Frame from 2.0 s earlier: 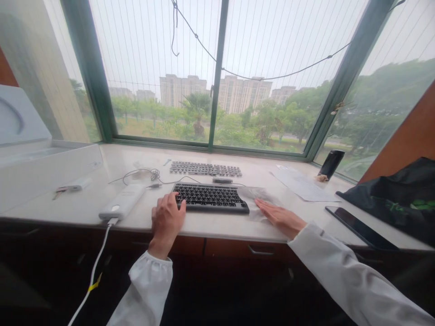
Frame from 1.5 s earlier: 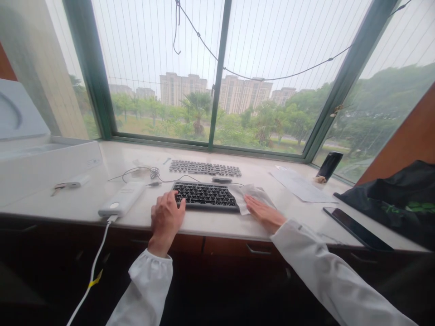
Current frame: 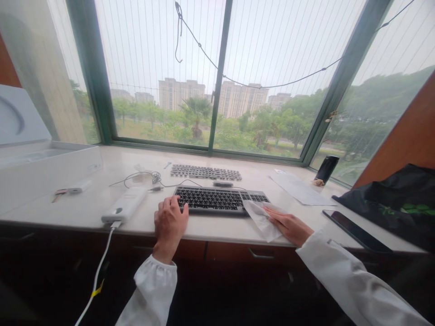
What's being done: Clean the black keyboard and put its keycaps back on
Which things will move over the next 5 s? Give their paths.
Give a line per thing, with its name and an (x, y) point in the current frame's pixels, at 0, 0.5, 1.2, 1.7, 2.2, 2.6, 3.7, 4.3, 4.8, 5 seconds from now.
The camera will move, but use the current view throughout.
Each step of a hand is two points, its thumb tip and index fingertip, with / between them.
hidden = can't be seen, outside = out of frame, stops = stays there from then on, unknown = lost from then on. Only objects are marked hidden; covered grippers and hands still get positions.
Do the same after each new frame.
white cleaning wipe: (264, 218) (236, 196) (255, 200) (244, 197) (207, 197) (215, 196) (226, 204) (225, 195) (185, 193) (179, 192)
left hand: (185, 204)/(179, 198) (184, 204)/(179, 198) (185, 204)/(179, 199) (184, 204)/(178, 199) (184, 204)/(178, 199) (184, 204)/(178, 199) (184, 204)/(178, 199) (181, 203)/(178, 198) (172, 205)/(172, 197) (173, 200)/(170, 196)
right hand: (269, 218)/(260, 208) (238, 196)/(238, 189) (259, 202)/(255, 194) (246, 198)/(246, 190) (208, 196)/(210, 187) (214, 202)/(215, 190) (227, 204)/(224, 195) (226, 196)/(225, 188) (181, 193)/(182, 185) (171, 195)/(173, 186)

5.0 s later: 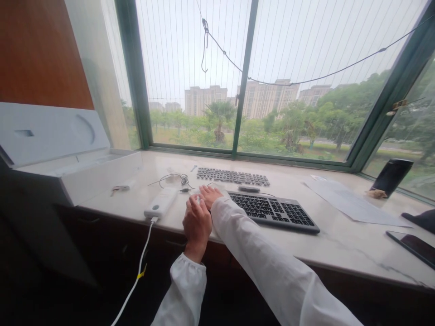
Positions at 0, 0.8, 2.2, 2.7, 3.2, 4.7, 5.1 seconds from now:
white cleaning wipe: (205, 194) (205, 200) (221, 202) (291, 214) (273, 208) (281, 200) (297, 212)
left hand: (201, 201)/(198, 198) (191, 200)/(191, 198) (198, 201)/(195, 198) stops
right hand: (198, 197)/(200, 188) (206, 204)/(203, 199) (221, 210)/(216, 199) (293, 217)/(288, 206) (269, 207)/(266, 198) (275, 200)/(274, 193) (297, 214)/(290, 206)

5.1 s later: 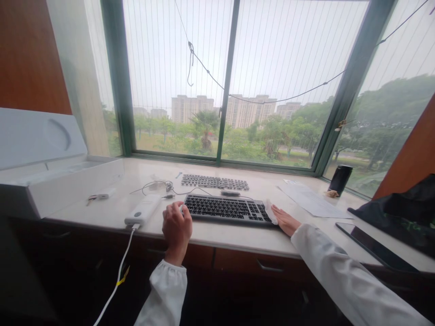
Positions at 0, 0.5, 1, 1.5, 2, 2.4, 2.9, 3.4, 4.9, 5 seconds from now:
white cleaning wipe: (271, 212) (263, 213) (257, 210) (217, 212) (189, 198) (200, 194) (230, 201) (261, 206) hidden (196, 200)
right hand: (271, 214)/(266, 207) (259, 220)/(252, 209) (252, 218)/(251, 206) (208, 220)/(203, 208) (176, 211)/(175, 202) (189, 199)/(190, 191) (222, 203)/(222, 198) (254, 202)/(252, 197) unknown

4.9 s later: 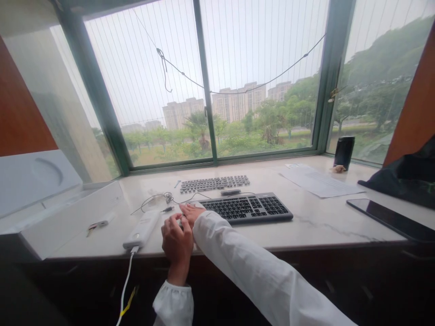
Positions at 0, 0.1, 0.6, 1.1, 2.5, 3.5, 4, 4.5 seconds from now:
black keyboard: (232, 209) (232, 209) (232, 209) (232, 209) (232, 209) (227, 211) (228, 209) (230, 196)
white cleaning wipe: hidden (196, 208) (229, 202) (274, 202) (314, 193) (320, 199) stops
left hand: (182, 218)/(181, 217) (182, 219)/(180, 217) (181, 219)/(180, 216) (181, 219)/(180, 216) (205, 211)/(204, 208) (262, 225)/(263, 194) (263, 225)/(262, 193) (269, 208)/(265, 174)

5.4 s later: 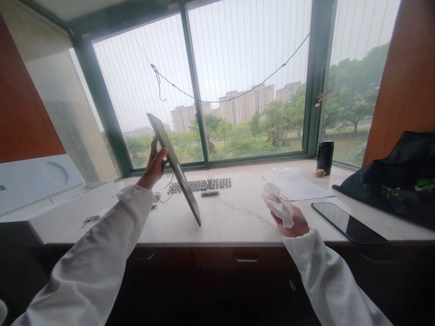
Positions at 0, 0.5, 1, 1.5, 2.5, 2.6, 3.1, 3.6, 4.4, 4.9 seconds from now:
black keyboard: (176, 169) (180, 192) (183, 215) (187, 239) (190, 239) (190, 239) (186, 237) (186, 239) (188, 238) (189, 238)
white cleaning wipe: (276, 203) (275, 203) (244, 205) (181, 238) (122, 256) (125, 253) (168, 231) (220, 213) (231, 208) (242, 213)

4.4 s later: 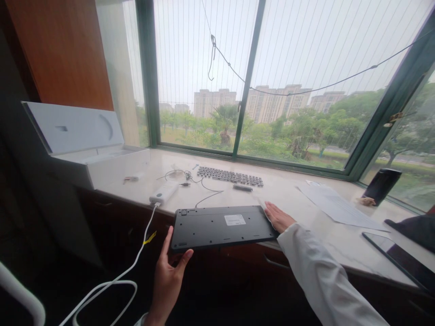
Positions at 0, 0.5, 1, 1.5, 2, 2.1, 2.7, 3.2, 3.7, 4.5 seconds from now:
white cleaning wipe: (266, 208) (281, 217) (242, 221) (194, 230) (190, 227) (191, 227) (200, 221) (193, 222) (200, 216) (287, 219)
right hand: (265, 210)/(265, 204) (273, 224)/(272, 214) (229, 233)/(225, 218) (186, 245)/(180, 227) (173, 246)/(171, 229) (173, 248)/(169, 233) (201, 217)/(196, 214) (201, 229)/(190, 222) (199, 223)/(198, 212) (289, 226)/(284, 217)

